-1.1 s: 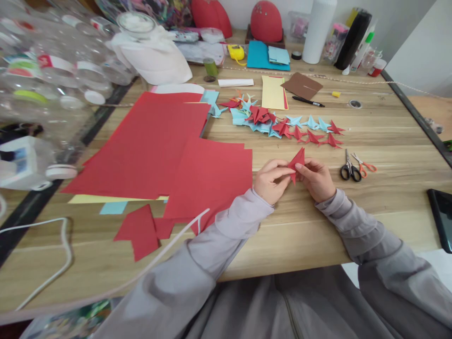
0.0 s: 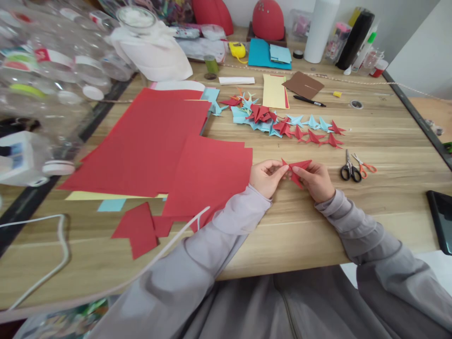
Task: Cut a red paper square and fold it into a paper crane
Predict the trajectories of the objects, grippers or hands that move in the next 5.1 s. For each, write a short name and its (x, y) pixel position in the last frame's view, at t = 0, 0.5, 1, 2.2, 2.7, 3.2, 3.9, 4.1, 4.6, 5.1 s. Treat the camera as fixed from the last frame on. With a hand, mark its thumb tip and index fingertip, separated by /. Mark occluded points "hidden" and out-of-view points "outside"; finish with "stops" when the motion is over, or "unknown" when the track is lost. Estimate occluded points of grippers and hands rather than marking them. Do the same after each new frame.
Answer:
partly folded red paper crane: (297, 169) (297, 171) (298, 171) (299, 171) (300, 171) (298, 169) (298, 163) (296, 164) (296, 163) (292, 159)
left hand: (293, 165)/(286, 169) (292, 166)/(284, 168) (294, 167)/(285, 166) (296, 172)/(288, 169) (297, 172)/(289, 165) (293, 164)/(289, 168) (291, 161)/(284, 161) (287, 159)/(282, 159) (296, 167)/(286, 163) (289, 160)/(284, 158)
right hand: (293, 168)/(289, 169) (290, 172)/(287, 173) (290, 174)/(288, 174) (292, 175)/(290, 177) (293, 175)/(291, 177) (291, 173)/(288, 175) (288, 168)/(287, 170) (287, 169)/(287, 172) (290, 166)/(288, 171) (299, 155)/(290, 165)

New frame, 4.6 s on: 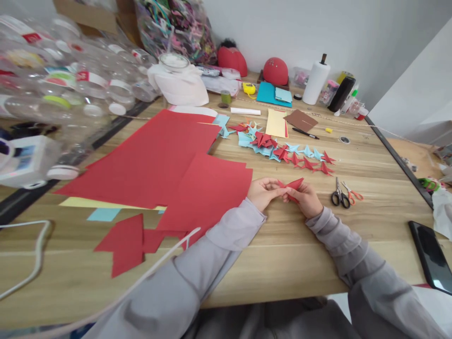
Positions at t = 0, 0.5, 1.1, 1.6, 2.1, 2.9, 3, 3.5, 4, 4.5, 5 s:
partly folded red paper crane: (292, 186) (288, 182) (287, 182) (284, 182) (283, 183) (285, 180) (285, 180) (284, 184) stops
left hand: (291, 190)/(283, 185) (286, 183)/(281, 181) (288, 186)/(282, 185) (289, 188)/(283, 181) (289, 189)/(286, 186) (285, 182)/(283, 173) (284, 181)/(283, 176) (286, 187)/(283, 176) (287, 186)/(282, 176) (288, 186)/(284, 178) (285, 193)/(287, 175)
right hand: (286, 188)/(284, 193) (295, 179)/(286, 188) (286, 191)/(286, 192) (284, 192)/(285, 188) (284, 193)/(287, 189) (288, 188)/(288, 177) (289, 187)/(287, 180) (289, 187)/(290, 178) (285, 190)/(287, 187) (286, 191)/(290, 190) (292, 182)/(292, 182)

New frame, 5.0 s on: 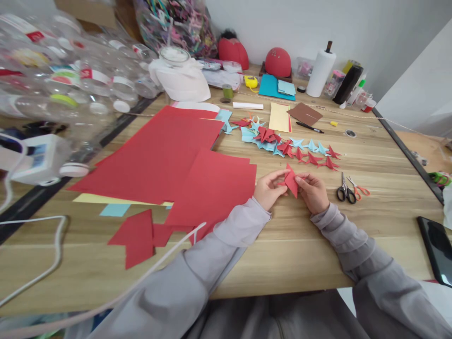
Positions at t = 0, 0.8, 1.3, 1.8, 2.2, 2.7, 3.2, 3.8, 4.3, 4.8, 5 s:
partly folded red paper crane: (291, 181) (283, 176) (282, 176) (283, 176) (283, 178) (285, 180) stops
left hand: (289, 189)/(291, 171) (285, 176)/(286, 175) (286, 175)/(282, 171) (287, 179)/(283, 173) (290, 180)/(285, 173) (285, 176)/(286, 174) (288, 178)/(288, 177) (288, 179)/(289, 178) (290, 180)/(287, 166) (290, 180)/(285, 178) (292, 181)/(286, 179)
right hand: (296, 178)/(297, 178) (291, 185)/(292, 182) (289, 189)/(286, 187) (289, 188)/(287, 188) (284, 192)/(291, 191) (292, 184)/(290, 189) (294, 183)/(292, 190) (291, 185)/(293, 187) (291, 186)/(290, 182) (290, 187)/(288, 184) (293, 184)/(290, 182)

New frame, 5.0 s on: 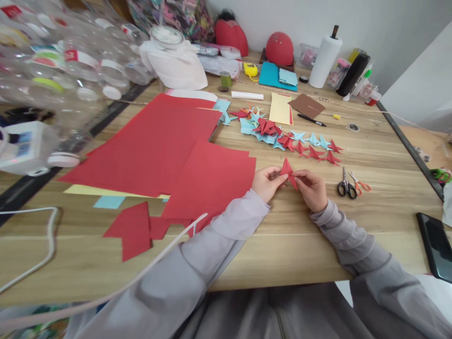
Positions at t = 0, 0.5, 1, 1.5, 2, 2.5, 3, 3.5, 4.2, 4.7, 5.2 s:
left hand: (293, 176)/(286, 173) (295, 180)/(290, 175) (293, 178)/(286, 171) (293, 178)/(286, 172) (295, 183)/(289, 173) (296, 184)/(291, 174) (294, 178)/(287, 171) (293, 178)/(287, 174) (291, 171)/(288, 179) (290, 174)/(291, 161) (293, 176)/(290, 169)
right hand: (293, 178)/(290, 176) (292, 180)/(297, 177) (298, 176)/(293, 181) (293, 177)/(292, 180) (293, 177)/(294, 182) (293, 177)/(293, 186) (288, 183)/(288, 186) (286, 184)/(286, 187) (291, 179)/(291, 184) (299, 172)/(299, 176) (295, 176)/(296, 173)

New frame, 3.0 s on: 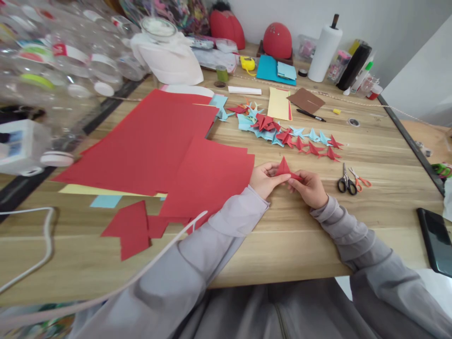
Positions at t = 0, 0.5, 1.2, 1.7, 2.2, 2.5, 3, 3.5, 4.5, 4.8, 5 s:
partly folded red paper crane: (285, 171) (283, 171) (282, 173) (290, 164) (286, 168) (285, 166) (285, 167) (286, 168) (282, 173) stops
left hand: (293, 175)/(286, 167) (293, 174)/(286, 170) (290, 167)/(287, 176) (289, 170)/(290, 158) (292, 173)/(289, 165) (292, 173)/(289, 170) (292, 175)/(288, 172) (290, 176)/(291, 172) (289, 176)/(287, 166) stops
right hand: (287, 180)/(287, 182) (286, 181)/(286, 183) (291, 176)/(291, 181) (298, 168)/(298, 173) (295, 173)/(296, 170) (292, 175)/(292, 170) stops

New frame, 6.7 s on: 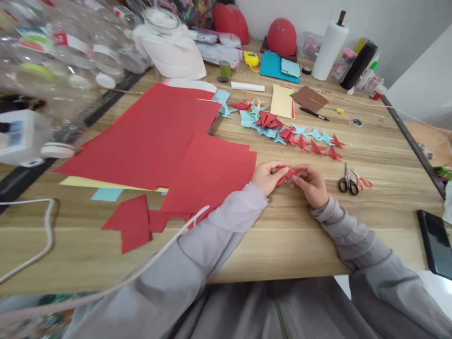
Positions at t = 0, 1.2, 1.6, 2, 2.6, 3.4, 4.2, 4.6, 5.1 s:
partly folded red paper crane: (286, 173) (286, 173) (287, 175) (286, 175) (284, 177) (286, 171) (288, 172) (295, 165) (292, 170)
left hand: (293, 169)/(291, 166) (296, 177)/(292, 167) (296, 178)/(291, 170) (295, 179)/(292, 172) (297, 180)/(291, 176) (296, 176)/(288, 155) (292, 174)/(284, 161) (294, 170)/(288, 169) (291, 167)/(289, 168)
right hand: (292, 176)/(292, 169) (293, 177)/(294, 163) (291, 182)/(292, 164) (294, 176)/(291, 166) (300, 169)/(292, 166) (294, 174)/(296, 162) (293, 172)/(297, 171) (298, 167)/(301, 171) (295, 172)/(290, 170)

